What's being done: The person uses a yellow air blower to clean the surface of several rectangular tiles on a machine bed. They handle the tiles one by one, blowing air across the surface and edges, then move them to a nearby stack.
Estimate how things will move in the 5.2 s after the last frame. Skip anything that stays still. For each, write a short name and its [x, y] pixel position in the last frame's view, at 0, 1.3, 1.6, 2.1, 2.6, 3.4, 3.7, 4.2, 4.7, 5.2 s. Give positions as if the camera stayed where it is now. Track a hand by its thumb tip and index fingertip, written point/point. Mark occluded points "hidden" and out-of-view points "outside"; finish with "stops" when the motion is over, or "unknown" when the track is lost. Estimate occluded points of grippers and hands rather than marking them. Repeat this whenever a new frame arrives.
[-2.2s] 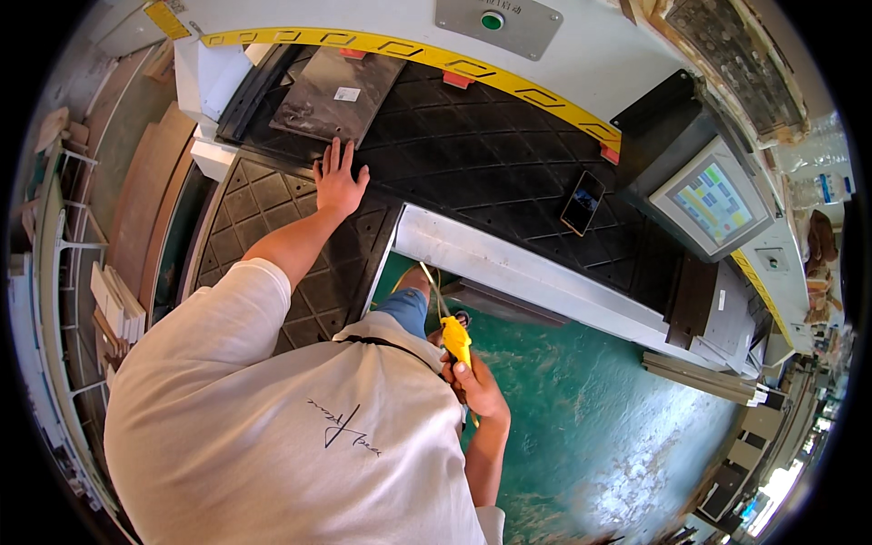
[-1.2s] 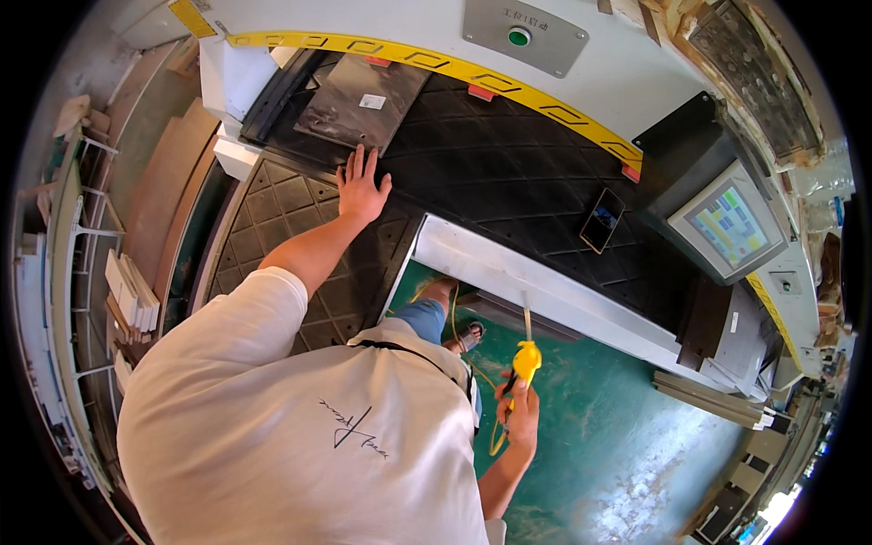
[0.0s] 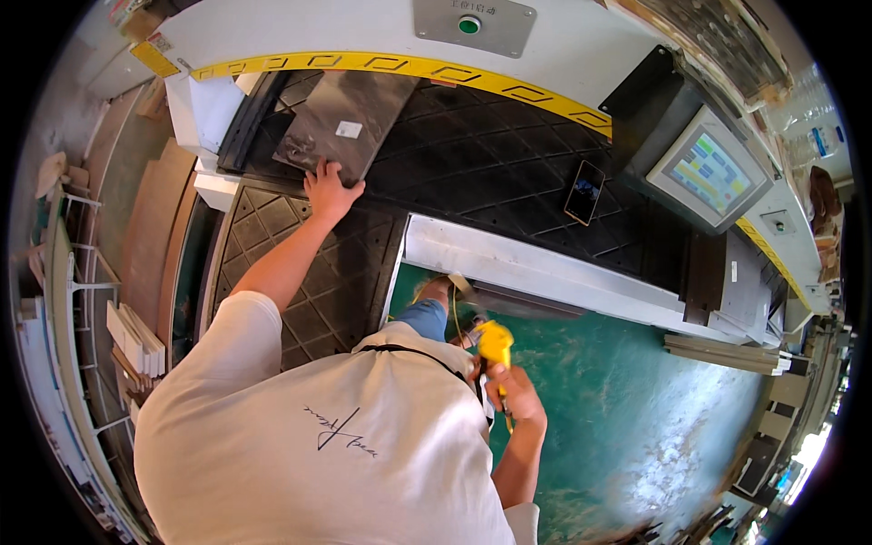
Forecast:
yellow air blow gun: [493, 343] [482, 245] [501, 243] [457, 294] [503, 267] [459, 293] [462, 294] [458, 287] [459, 217] [490, 111]
grey marble-patterned panel: [345, 125] [369, 157] [371, 156] [370, 159] [373, 157] [351, 141] [323, 128] [326, 115] stops
left hand: [360, 183]/[337, 164] [395, 236]/[379, 205] [395, 236]/[379, 204] [392, 236]/[375, 204] [393, 237]/[376, 205] [327, 208]/[319, 181] [336, 195]/[298, 173] [351, 164]/[312, 140] [340, 160]/[293, 138] unknown
right hand: [499, 360]/[476, 361] [481, 260]/[490, 280] [498, 257]/[492, 271] [470, 300]/[463, 316] [501, 279]/[483, 289] [455, 316]/[446, 308] [458, 318]/[448, 309] [453, 314]/[444, 311] [446, 263]/[440, 236] [454, 163]/[463, 128]

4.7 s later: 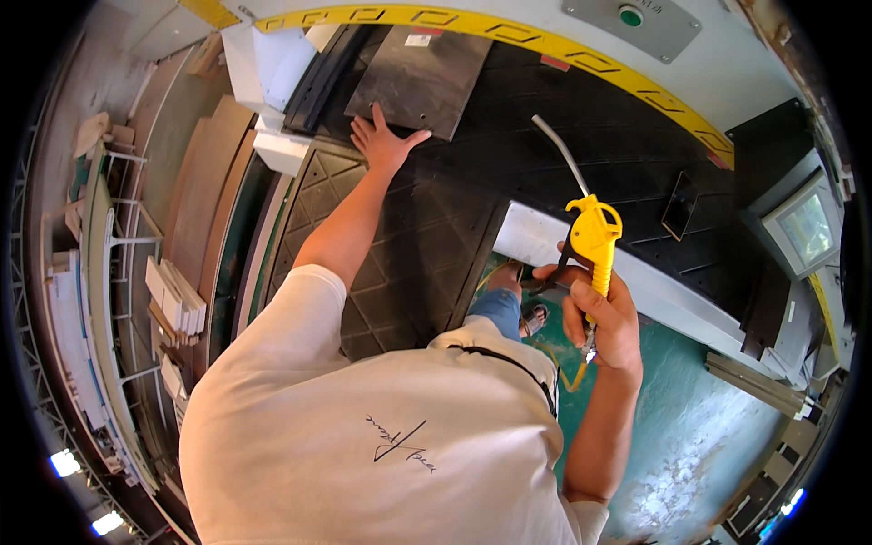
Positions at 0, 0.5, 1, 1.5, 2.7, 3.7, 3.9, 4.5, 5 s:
yellow air blow gun: [594, 229] [656, 124] [575, 295] [623, 360] [629, 380] [552, 343] [549, 346] [557, 344] [559, 345]
right hand: [579, 280]/[565, 243] [616, 174]/[618, 132] [564, 330]/[547, 312] [614, 382]/[603, 375] [599, 404]/[596, 377] [564, 365]/[537, 367] [561, 368]/[533, 369] [568, 370]/[543, 365] [568, 371]/[545, 367]

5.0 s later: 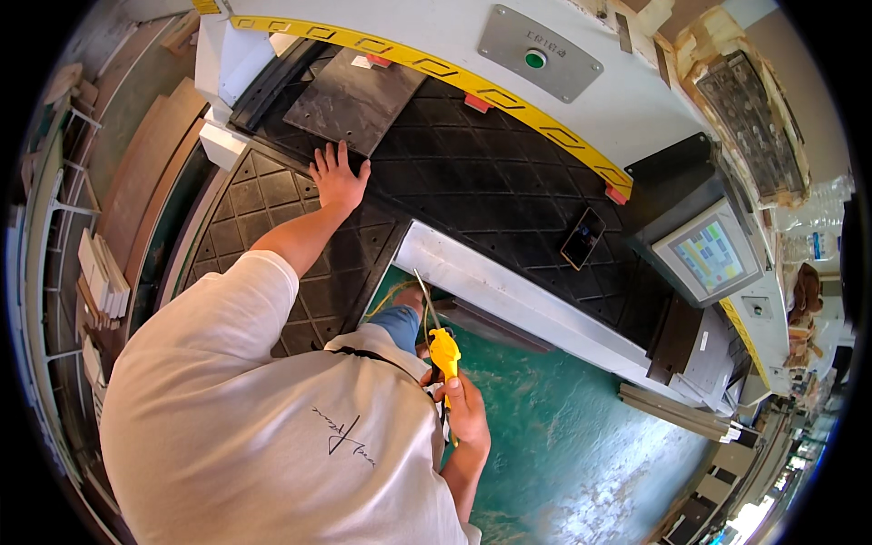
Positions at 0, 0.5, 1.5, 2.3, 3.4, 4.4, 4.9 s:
yellow air blow gun: [444, 352] [449, 355] [504, 382] [468, 389] [473, 382] [480, 386] [410, 348]
grey marble-patterned panel: [354, 101] [354, 101] [354, 101] [354, 101] [357, 100] [353, 99] [335, 205]
right hand: [451, 375]/[432, 372] [454, 378]/[436, 374] [510, 403]/[486, 396] [477, 409]/[460, 411] [485, 401]/[465, 402] [493, 403]/[470, 413] [421, 364]/[416, 381]

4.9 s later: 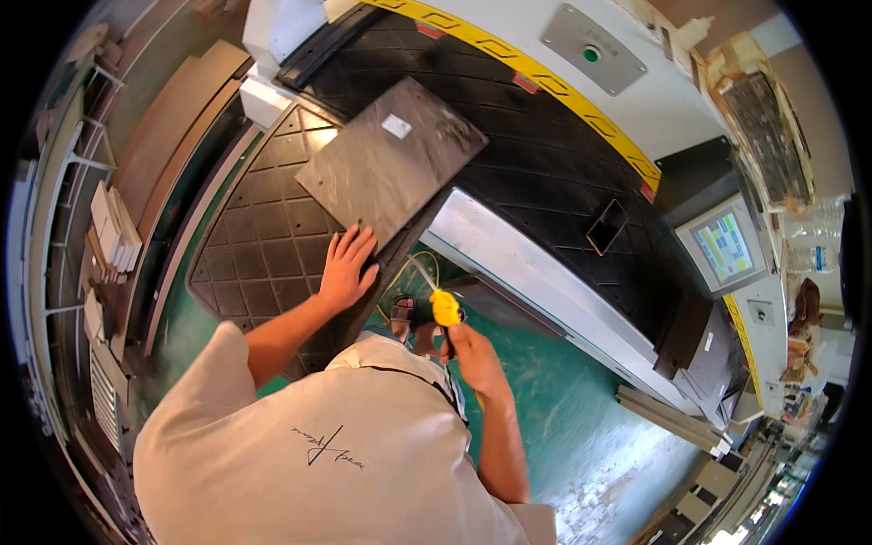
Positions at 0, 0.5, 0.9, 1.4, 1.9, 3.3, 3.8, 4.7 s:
yellow air blow gun: [444, 308] [457, 254] [480, 279] [454, 212] [464, 288] [712, 419] [662, 429] [488, 393]
grey marble-patterned panel: [390, 161] [346, 225] [341, 229] [345, 230] [372, 261] [716, 387] [708, 389] hidden
left hand: [374, 266]/[374, 238] [323, 304]/[304, 280] [327, 323]/[311, 301] [309, 312]/[301, 295] [293, 264]/[289, 264] [538, 359]/[530, 349] [527, 441]/[513, 435] [395, 490]/[400, 488]
right hand: [454, 324]/[445, 342] [462, 267]/[460, 294] [485, 283]/[480, 311] [448, 238]/[451, 220] [453, 306]/[454, 302] [709, 407]/[707, 407] [655, 423]/[650, 421] [485, 414]/[483, 408]

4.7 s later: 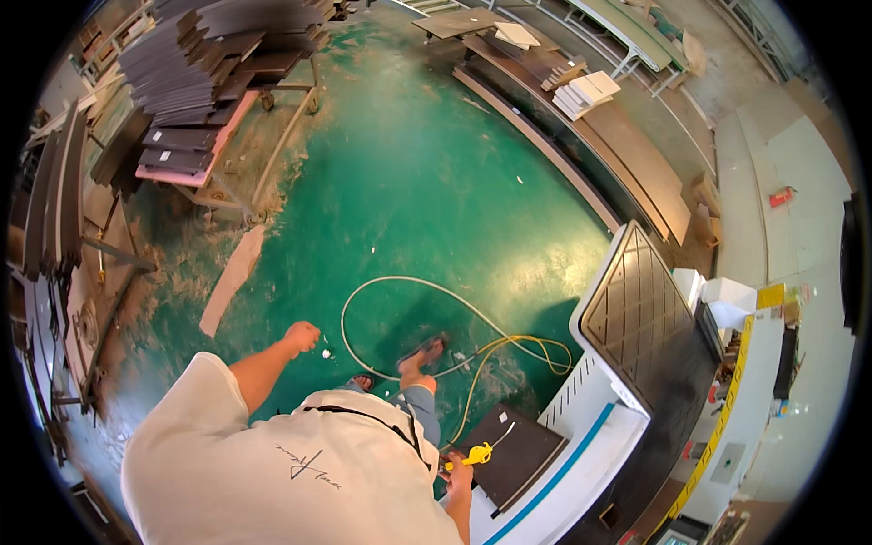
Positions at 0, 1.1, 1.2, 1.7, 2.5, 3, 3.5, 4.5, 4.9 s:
yellow air blow gun: [478, 455] [555, 179] [553, 164] [544, 74] [518, 38] [527, 45] [580, 69] [568, 80] [535, 60]
bunch of white square boards: [515, 34] [515, 34] [515, 34] [515, 34] [511, 37] [513, 29] [562, 30] [598, 83] [598, 83]
left hand: [319, 330]/[318, 336] [426, 114]/[420, 120] [433, 89]/[428, 95] [472, 51]/[467, 55] [500, 45]/[492, 50] [500, 31]/[493, 38] [543, 25]/[538, 27] [517, 43]/[511, 45] [501, 34]/[486, 36]
right hand: [450, 453]/[449, 450] [537, 178]/[533, 182] [534, 160]/[530, 165] [540, 74]/[535, 76] [513, 29]/[510, 40] [521, 37]/[518, 44] [579, 67]/[580, 69] [560, 75]/[556, 76] [530, 60]/[529, 60]

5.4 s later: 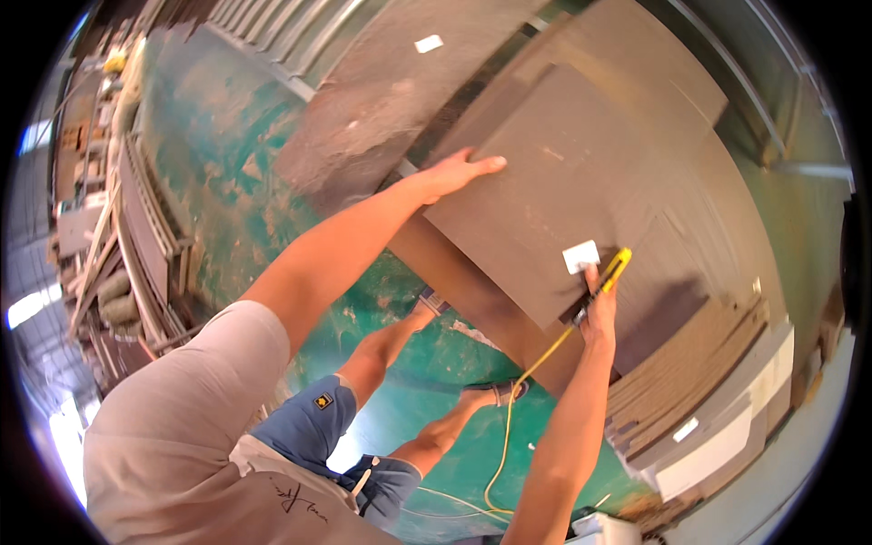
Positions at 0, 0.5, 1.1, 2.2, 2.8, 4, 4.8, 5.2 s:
yellow air blow gun: [616, 267] [563, 293] [559, 306] outside outside outside outside outside
brown panel with white label: [545, 191] [514, 211] [485, 239] outside outside outside outside outside
left hand: [505, 166]/[470, 153] [452, 169]/[450, 184] [434, 163]/[453, 184] outside outside outside outside outside
right hand: [587, 264]/[604, 253] [536, 289]/[561, 281] [530, 309]/[553, 288] outside outside outside outside outside

